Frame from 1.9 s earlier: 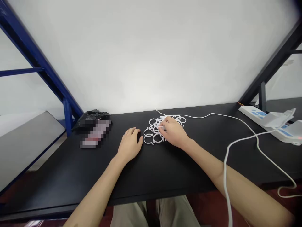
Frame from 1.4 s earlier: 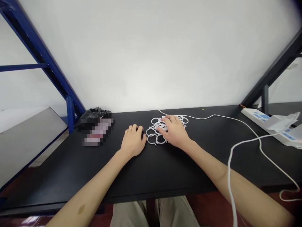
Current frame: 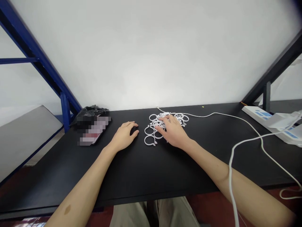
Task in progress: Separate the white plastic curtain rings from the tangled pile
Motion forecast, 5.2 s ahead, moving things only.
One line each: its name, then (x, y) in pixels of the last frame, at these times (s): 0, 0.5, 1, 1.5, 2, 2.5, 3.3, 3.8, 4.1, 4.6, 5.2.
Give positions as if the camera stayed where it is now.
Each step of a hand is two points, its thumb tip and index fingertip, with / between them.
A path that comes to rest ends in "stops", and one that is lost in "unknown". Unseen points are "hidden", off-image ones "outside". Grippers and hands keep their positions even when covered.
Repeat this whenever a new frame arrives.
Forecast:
white plastic curtain ring: (150, 141) (149, 141) (153, 138) (143, 138) (145, 132) (145, 133) (129, 128) (120, 125) stops
left hand: (138, 131)/(138, 127) (151, 143)/(150, 141) (149, 137)/(150, 141) (145, 129)/(145, 133) (149, 137)/(149, 127) (148, 138)/(149, 127) (131, 126)/(132, 118) (145, 135)/(146, 140) (146, 131)/(145, 127) (151, 141)/(153, 127) (151, 142)/(150, 129)
right hand: (157, 126)/(159, 119) (157, 126)/(159, 119) (153, 131)/(150, 127) (151, 138)/(147, 133) (153, 132)/(150, 130) (153, 132)/(151, 133) (151, 137)/(145, 139) (151, 132)/(144, 136) (148, 134)/(145, 131) (151, 130)/(152, 129) (150, 130)/(149, 131)

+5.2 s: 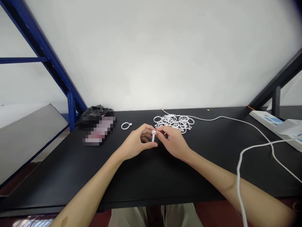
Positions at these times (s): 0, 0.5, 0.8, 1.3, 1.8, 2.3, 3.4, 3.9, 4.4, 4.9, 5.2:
white plastic curtain ring: (154, 136) (151, 136) (152, 136) (149, 132) (130, 128) (125, 128) stops
white plastic curtain ring: hidden hidden hidden hidden hidden (155, 131) (151, 132) (150, 135) (141, 128) (132, 127) (132, 127)
left hand: (157, 145)/(156, 132) (156, 142)/(154, 131) (157, 143)/(154, 132) (150, 137)/(152, 127) (133, 128)/(130, 121) (154, 133)/(154, 135) (151, 130)/(150, 131) (154, 140)/(153, 131) (144, 130)/(142, 122) (134, 127)/(132, 121) (134, 128)/(131, 121)
right hand: (156, 132)/(154, 134) (156, 135)/(152, 132) (157, 134)/(152, 134) (156, 136)/(152, 132) (159, 139)/(157, 141) (154, 138)/(153, 140) (158, 134)/(154, 132) (157, 134)/(154, 133) (156, 137)/(154, 128) (161, 135)/(159, 136) (162, 133)/(157, 132)

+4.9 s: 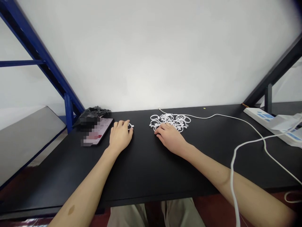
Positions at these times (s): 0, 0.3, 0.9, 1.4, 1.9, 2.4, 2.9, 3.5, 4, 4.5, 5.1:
white plastic curtain ring: hidden (157, 130) (154, 133) (149, 130) (150, 131) (150, 133) (151, 135) (132, 127) stops
left hand: (132, 127)/(130, 121) (132, 128)/(129, 121) (151, 134)/(156, 128) (149, 132)/(152, 128) (148, 127)/(151, 127) (150, 129)/(151, 128) (155, 140)/(156, 130) (134, 129)/(133, 121) (147, 133)/(151, 125) (150, 135)/(153, 134) (147, 127)/(146, 126)
right hand: (159, 134)/(156, 135) (159, 132)/(155, 131) (156, 130)/(151, 127) (156, 134)/(153, 132) (153, 132)/(150, 129) (152, 132)/(154, 132) (154, 130)/(155, 134) (155, 138)/(155, 140) (154, 133)/(150, 132) (155, 132)/(150, 133) (151, 136)/(151, 135)

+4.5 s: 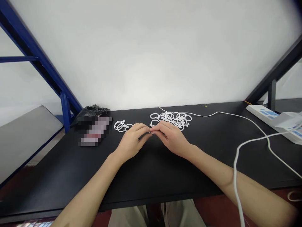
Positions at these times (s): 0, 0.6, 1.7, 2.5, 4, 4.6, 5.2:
white plastic curtain ring: (151, 132) (151, 128) (147, 134) (150, 136) (130, 133) stops
white plastic curtain ring: hidden hidden hidden hidden hidden (151, 126) (157, 132)
left hand: (150, 134)/(153, 133) (147, 126)/(146, 125) (145, 129)/(148, 131) (156, 139)/(155, 130) (154, 136)/(157, 131) (147, 125)/(148, 126) (155, 138)/(156, 138)
right hand: (155, 132)/(150, 132) (151, 135)/(151, 135) (152, 131)/(153, 133) (153, 132)/(155, 134) (154, 130)/(152, 130) (157, 124)/(153, 125) (158, 125)/(158, 130)

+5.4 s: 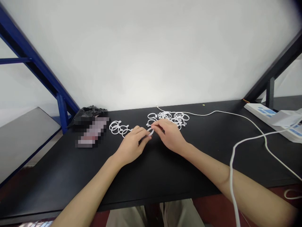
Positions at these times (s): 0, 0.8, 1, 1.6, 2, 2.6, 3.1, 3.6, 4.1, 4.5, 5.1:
white plastic curtain ring: (151, 132) (129, 127) (129, 127) (128, 128) (128, 128) (128, 128) hidden hidden hidden hidden hidden
white plastic curtain ring: hidden (154, 127) (154, 128) (146, 125) (144, 128) (148, 137) (139, 128) (132, 129) hidden hidden hidden
white plastic curtain ring: hidden hidden hidden hidden hidden hidden hidden hidden (148, 127) (146, 136) (148, 136)
left hand: (149, 136)/(151, 139) (132, 130)/(131, 128) (132, 130)/(130, 128) (149, 130)/(149, 120) (148, 131)/(148, 121) (153, 141)/(152, 133) (143, 131)/(141, 121) (134, 130)/(131, 122) (145, 130)/(148, 127) (143, 130)/(147, 129) (152, 140)/(151, 128)
right hand: (153, 126)/(151, 127) (157, 130)/(158, 131) (156, 131)/(157, 130) (149, 134)/(148, 135) (151, 135)/(148, 129) (151, 130)/(150, 134) (151, 133)/(152, 125) (157, 129)/(155, 130) (146, 138)/(146, 140) (149, 133)/(146, 130) (151, 131)/(149, 133)

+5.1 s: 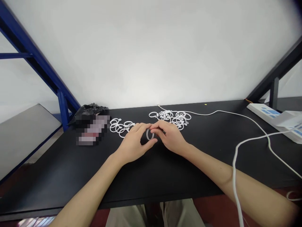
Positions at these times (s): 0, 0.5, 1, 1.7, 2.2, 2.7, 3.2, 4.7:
white plastic curtain ring: (150, 134) (151, 134) (135, 127) hidden hidden hidden hidden hidden
white plastic curtain ring: hidden hidden hidden (151, 127) (147, 132) (149, 133) (150, 135) (135, 128)
left hand: (154, 138)/(153, 127) (153, 139)/(153, 129) (137, 128)/(137, 120) (148, 128)/(150, 125) (146, 126)/(147, 127) (153, 135)/(153, 129) (154, 138)/(153, 131) (137, 129)/(135, 121)
right hand: (152, 129)/(151, 132) (153, 130)/(152, 134) (159, 131)/(159, 130) (151, 132)/(151, 133) (152, 129)/(148, 125) (154, 128)/(151, 129) (153, 129)/(151, 130) (155, 127)/(157, 130)

